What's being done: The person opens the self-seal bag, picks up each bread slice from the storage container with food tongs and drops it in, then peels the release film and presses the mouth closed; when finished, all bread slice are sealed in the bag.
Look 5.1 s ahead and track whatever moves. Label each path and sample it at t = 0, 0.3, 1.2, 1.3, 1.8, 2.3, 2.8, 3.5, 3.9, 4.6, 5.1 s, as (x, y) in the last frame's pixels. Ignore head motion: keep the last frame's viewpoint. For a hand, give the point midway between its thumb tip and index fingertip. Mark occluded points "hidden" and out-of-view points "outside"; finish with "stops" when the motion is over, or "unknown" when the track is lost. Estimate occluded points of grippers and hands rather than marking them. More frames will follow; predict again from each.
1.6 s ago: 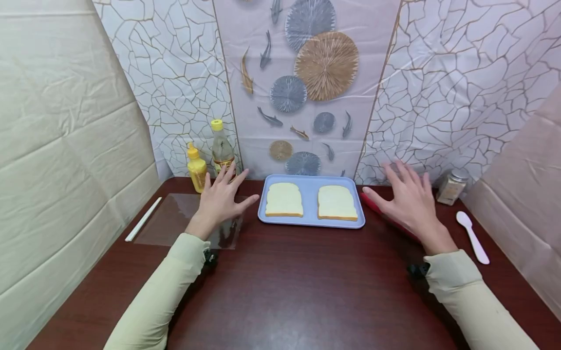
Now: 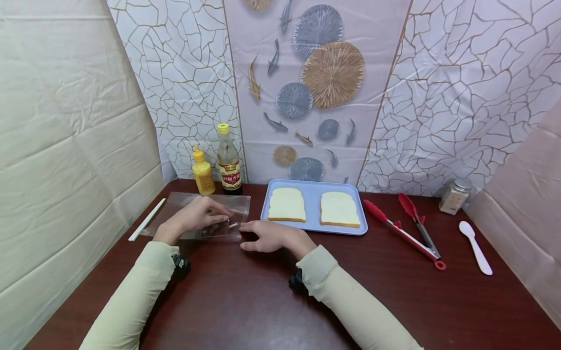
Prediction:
red and steel food tongs: (409, 228) (409, 228) (409, 228) (409, 228) (409, 228) (409, 228) (413, 229) (415, 228) (379, 233) (361, 233) (362, 232)
left hand: (235, 217) (229, 203) (229, 200) (229, 201) (232, 203) (234, 204) (234, 204) (236, 206) stops
right hand: (246, 236) (246, 236) (267, 226) (283, 223) (385, 212) (421, 228) (422, 232) (418, 231) (385, 233) (367, 232) (368, 232)

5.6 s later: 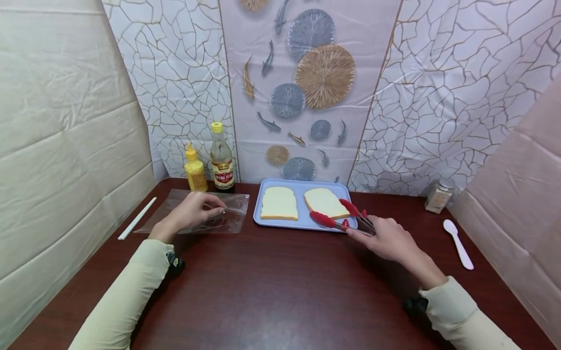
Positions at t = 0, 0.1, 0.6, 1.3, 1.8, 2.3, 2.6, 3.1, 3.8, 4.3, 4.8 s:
white bread slice: (326, 203) (326, 203) (329, 199) (287, 194) (262, 205) (247, 212) (237, 212) (223, 213) (217, 210) (209, 209) (212, 213)
red and steel food tongs: (357, 225) (359, 224) (366, 218) (333, 210) (313, 214) (299, 218) (289, 217) (271, 217) (260, 215) (253, 215) (254, 217)
right hand: (360, 229) (361, 230) (369, 218) (337, 210) (316, 213) (302, 216) (291, 215) (273, 214) (266, 214) (257, 213) (259, 215)

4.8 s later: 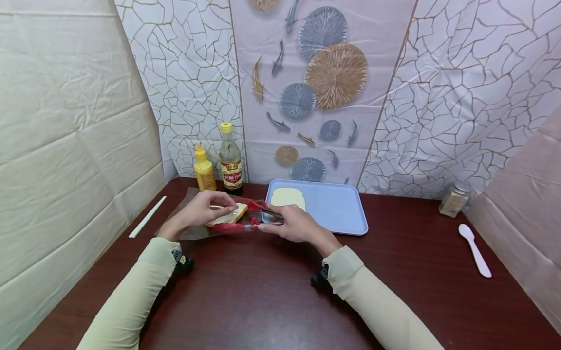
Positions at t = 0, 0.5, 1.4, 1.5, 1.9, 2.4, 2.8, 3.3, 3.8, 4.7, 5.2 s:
red and steel food tongs: (262, 218) (263, 219) (261, 215) (261, 218) (263, 218) (277, 220) (299, 216) (311, 215) (345, 219) (338, 211) (341, 211)
right hand: (267, 216) (267, 217) (266, 215) (267, 216) (268, 216) (282, 219) (303, 214) (316, 214) (350, 220) (342, 209) (345, 210)

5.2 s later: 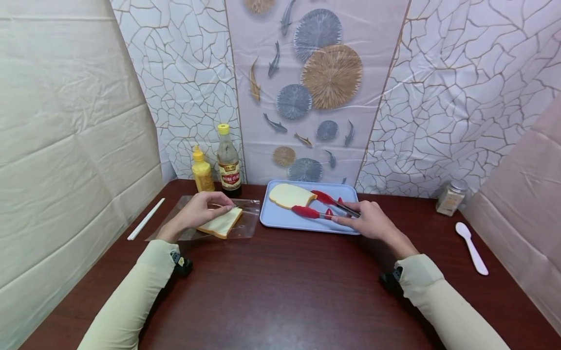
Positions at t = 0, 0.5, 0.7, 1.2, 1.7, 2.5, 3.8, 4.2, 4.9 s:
white bread slice: (292, 196) (293, 198) (293, 199) (282, 200) (265, 212) (249, 212) (243, 209) (237, 215) (222, 214)
red and steel food tongs: (338, 211) (345, 213) (348, 212) (341, 214) (326, 223) (309, 220) (301, 220) (296, 224) (281, 224)
right hand: (342, 209) (350, 212) (353, 212) (347, 215) (333, 222) (316, 220) (308, 220) (302, 225) (287, 223)

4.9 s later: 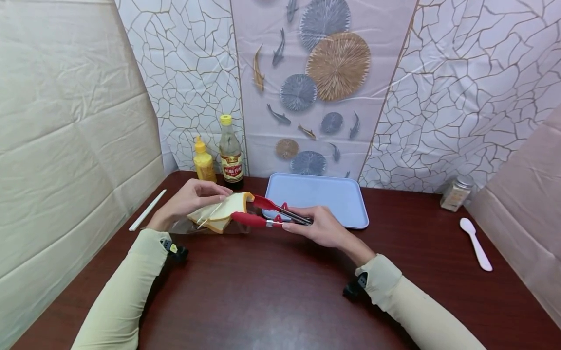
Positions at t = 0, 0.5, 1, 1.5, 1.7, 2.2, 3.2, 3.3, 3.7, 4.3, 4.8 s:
red and steel food tongs: (284, 218) (276, 220) (271, 217) (271, 219) (272, 221) (272, 217) (269, 216) (268, 214) (262, 215) (260, 214) (281, 215)
right hand: (290, 217) (282, 219) (277, 217) (277, 219) (278, 220) (278, 215) (275, 215) (274, 213) (268, 212) (266, 211) (288, 212)

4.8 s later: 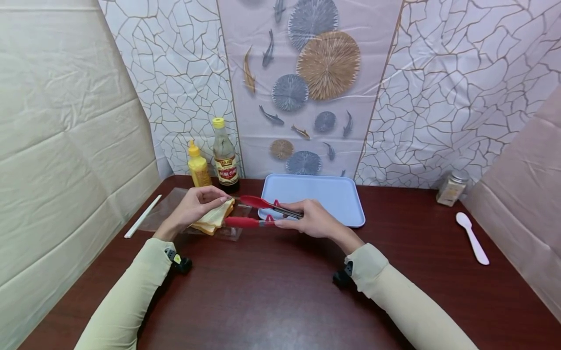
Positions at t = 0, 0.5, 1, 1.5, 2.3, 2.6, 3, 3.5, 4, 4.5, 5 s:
red and steel food tongs: (275, 216) (339, 204) (405, 204) (413, 208) (407, 221) stops
left hand: (233, 198) (234, 198) (235, 199) (235, 199) (237, 204) (241, 191) (251, 197) (250, 200) (248, 196) (249, 192) (250, 192)
right hand: (282, 213) (345, 202) (408, 205) (418, 209) (415, 218) (384, 191) (292, 192) (252, 203) (250, 199) (250, 198) (256, 198)

